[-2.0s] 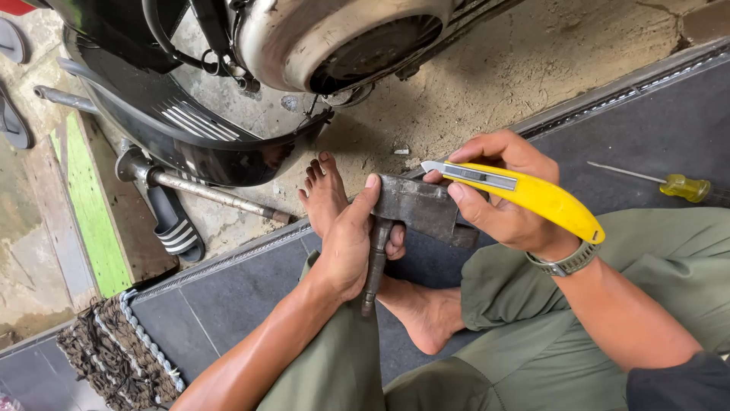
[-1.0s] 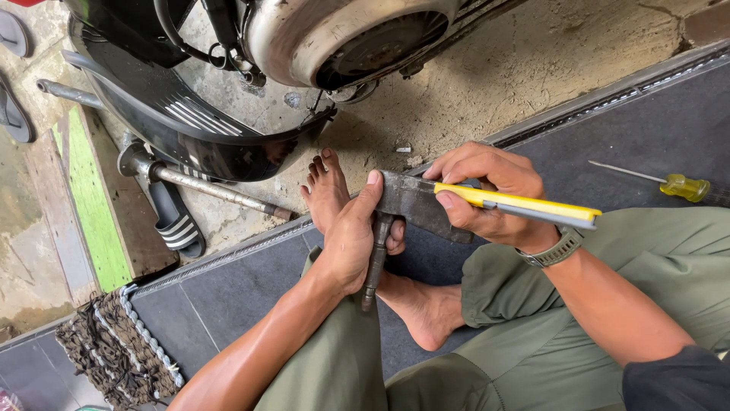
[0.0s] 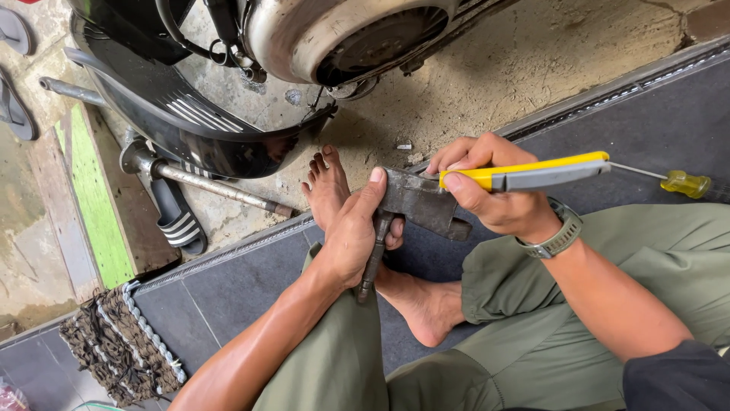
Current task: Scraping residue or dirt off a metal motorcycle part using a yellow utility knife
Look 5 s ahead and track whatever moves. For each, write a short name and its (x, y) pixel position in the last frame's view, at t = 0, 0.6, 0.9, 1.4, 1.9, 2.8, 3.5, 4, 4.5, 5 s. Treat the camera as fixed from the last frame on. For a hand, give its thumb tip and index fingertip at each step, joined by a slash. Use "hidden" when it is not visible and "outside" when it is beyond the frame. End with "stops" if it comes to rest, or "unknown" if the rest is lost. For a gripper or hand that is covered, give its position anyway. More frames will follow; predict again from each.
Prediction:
left hand: (380, 168)/(393, 217) (376, 170)/(327, 150) (372, 172)/(332, 157) (371, 172)/(349, 157) (376, 170)/(392, 222) (377, 170)/(391, 222) (378, 173)/(402, 216) (374, 173)/(392, 234) stops
right hand: (450, 178)/(464, 175) (449, 181)/(465, 179) (450, 181)/(463, 179) (451, 180)/(465, 177) (448, 181)/(464, 179) (452, 182)/(467, 180) (453, 193)/(469, 187) stops

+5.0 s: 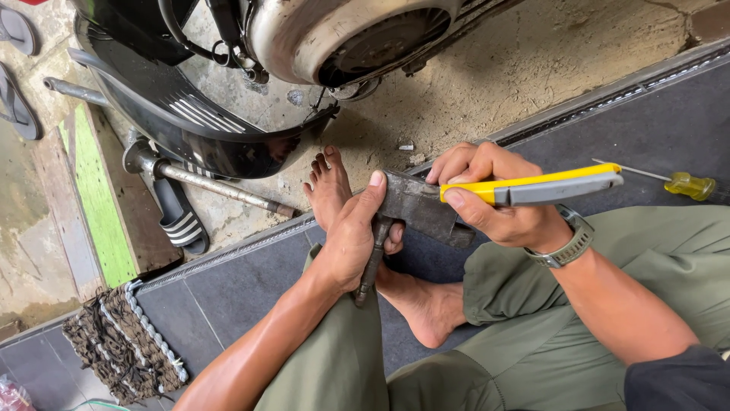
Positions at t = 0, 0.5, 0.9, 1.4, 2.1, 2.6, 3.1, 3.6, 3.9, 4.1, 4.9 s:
yellow utility knife: (529, 188) (535, 181) (545, 184) (517, 200) (512, 206) (507, 210) stops
left hand: (378, 172)/(395, 230) (377, 171)/(395, 227) (378, 173)/(400, 225) (400, 173)/(389, 218) (366, 168)/(335, 151) (369, 170)/(369, 172) (370, 169)/(387, 221) (369, 169)/(389, 225) (372, 169)/(386, 231) stops
right hand: (452, 194)/(470, 191) (462, 186)/(472, 170) (470, 187)/(477, 164) (451, 195)/(450, 178) (437, 199)/(434, 182) (434, 199)/(431, 182) (437, 206)/(431, 188) (442, 212)/(432, 190) stops

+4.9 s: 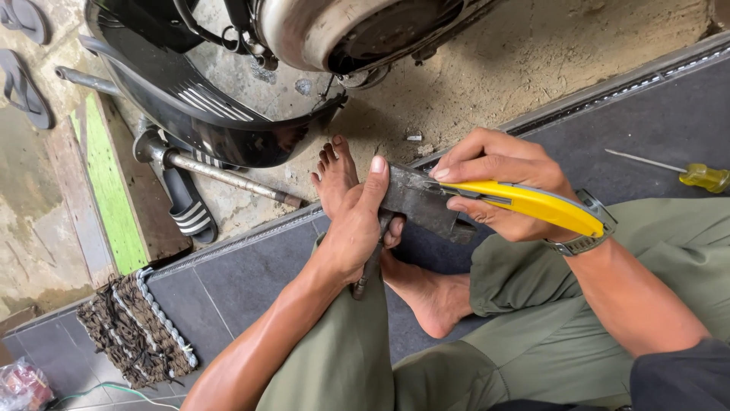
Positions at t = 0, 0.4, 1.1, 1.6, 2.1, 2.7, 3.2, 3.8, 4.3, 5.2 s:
yellow utility knife: (521, 199) (522, 195) (527, 199) (544, 188) (538, 202) (531, 204) (529, 205) (533, 192) (532, 206) (531, 191)
right hand: (451, 203)/(442, 181) (452, 200)/(443, 175) (453, 199)/(445, 181) (473, 191)/(464, 159) (455, 195)/(450, 169) (454, 198)/(443, 180) (451, 200)/(442, 183) (459, 182)/(456, 159) (452, 201)/(449, 186) (459, 196)/(449, 176)

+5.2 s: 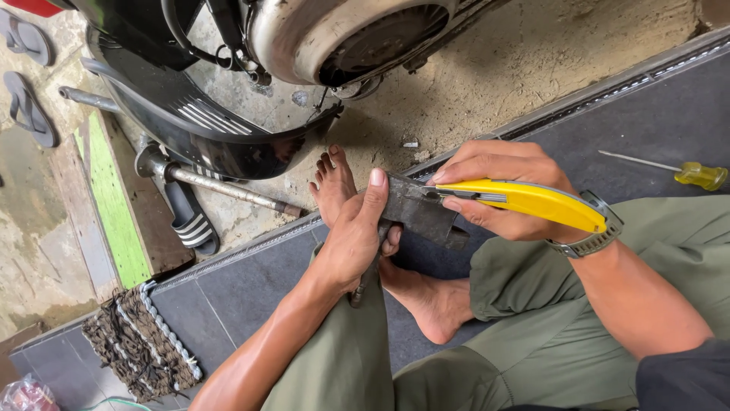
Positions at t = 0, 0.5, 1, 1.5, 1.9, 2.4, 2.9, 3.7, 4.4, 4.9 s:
yellow utility knife: (519, 196) (515, 199) (516, 199) (516, 197) (523, 199) (545, 199) (499, 243) (489, 248) (505, 242) (500, 238)
dark metal motorcycle part with shaft: (413, 209) (410, 209) (412, 209) (412, 208) (414, 209) (420, 207) (404, 198) (401, 195) stops
left hand: (381, 169)/(386, 231) (378, 168)/(386, 229) (381, 168)/(387, 229) (380, 165)/(390, 225) (379, 169)/(394, 236) (378, 160)/(398, 228) (366, 159)/(362, 152) (359, 163)/(350, 145) (354, 167)/(339, 147) (347, 170)/(338, 154)
right hand: (449, 203)/(439, 183) (444, 204)/(434, 185) (444, 205)/(438, 188) (445, 203)/(437, 184) (449, 206)/(440, 184) (465, 193)/(463, 167) (438, 209)/(464, 205) (429, 210)/(449, 207) (445, 197)/(461, 199) (442, 196)/(458, 197)

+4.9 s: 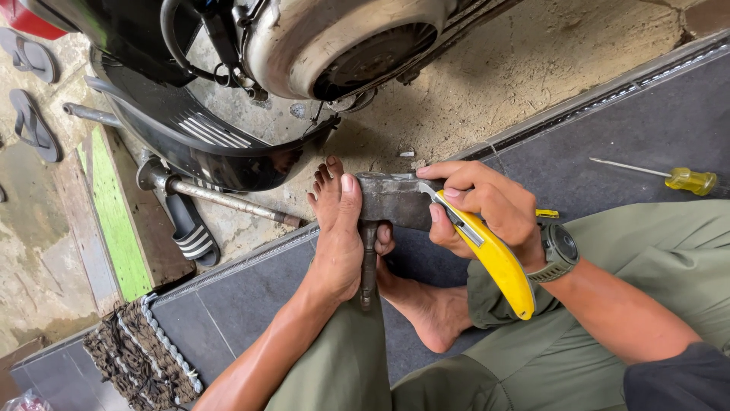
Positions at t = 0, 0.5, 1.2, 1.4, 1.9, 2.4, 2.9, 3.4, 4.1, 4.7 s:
yellow utility knife: (489, 247) (526, 194) (520, 184) (522, 178) (521, 158) (519, 156) (509, 146) (513, 143) (505, 145) (505, 147)
dark metal motorcycle part with shaft: (391, 204) (396, 204) (396, 212) (398, 212) (402, 217) stops
left hand: (342, 182)/(334, 166) (345, 174)/(360, 189) (351, 178)/(331, 152) (354, 177)/(334, 154) (359, 179)/(331, 154) (360, 180)/(336, 155) (363, 184)/(340, 154) stops
right hand: (433, 206)/(449, 207) (447, 186)/(453, 174) (443, 201)/(443, 185) (448, 200)/(445, 183) (452, 194)/(447, 183) (451, 192)/(447, 184) (447, 191)/(441, 179) (450, 191)/(443, 181) (446, 195)/(436, 185) (447, 199)/(438, 187)

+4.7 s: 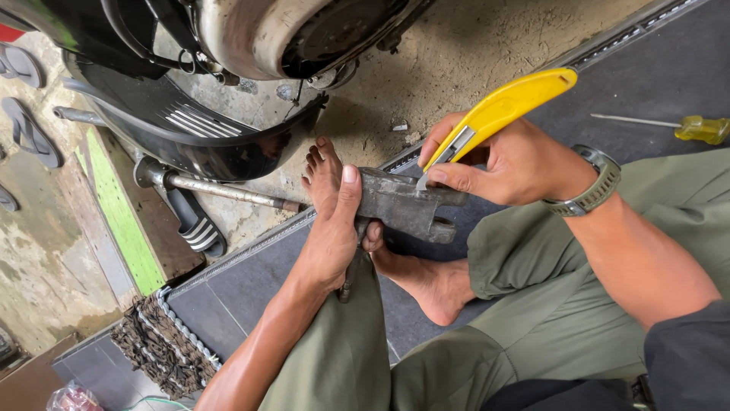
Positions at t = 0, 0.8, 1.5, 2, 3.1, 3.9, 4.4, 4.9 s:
yellow utility knife: (490, 113) (490, 107) (495, 101) (488, 111) (542, 96) (505, 154) (501, 165) (499, 164)
dark metal motorcycle part with shaft: (392, 203) (396, 205) (401, 202) (399, 207) (395, 194) (382, 184) stops
left hand: (346, 170)/(324, 139) (350, 170)/(325, 138) (357, 164)/(317, 137) (358, 171)/(329, 139) (347, 152)/(348, 180) (331, 154)/(343, 160) (332, 155)/(338, 141) (332, 153)/(343, 150)
right hand: (432, 176)/(422, 163) (433, 177)/(424, 166) (439, 174)/(431, 167) (437, 182)/(427, 172) (460, 144)/(447, 125) (425, 162)/(418, 145) (421, 166)/(418, 155) (420, 171)/(420, 158)

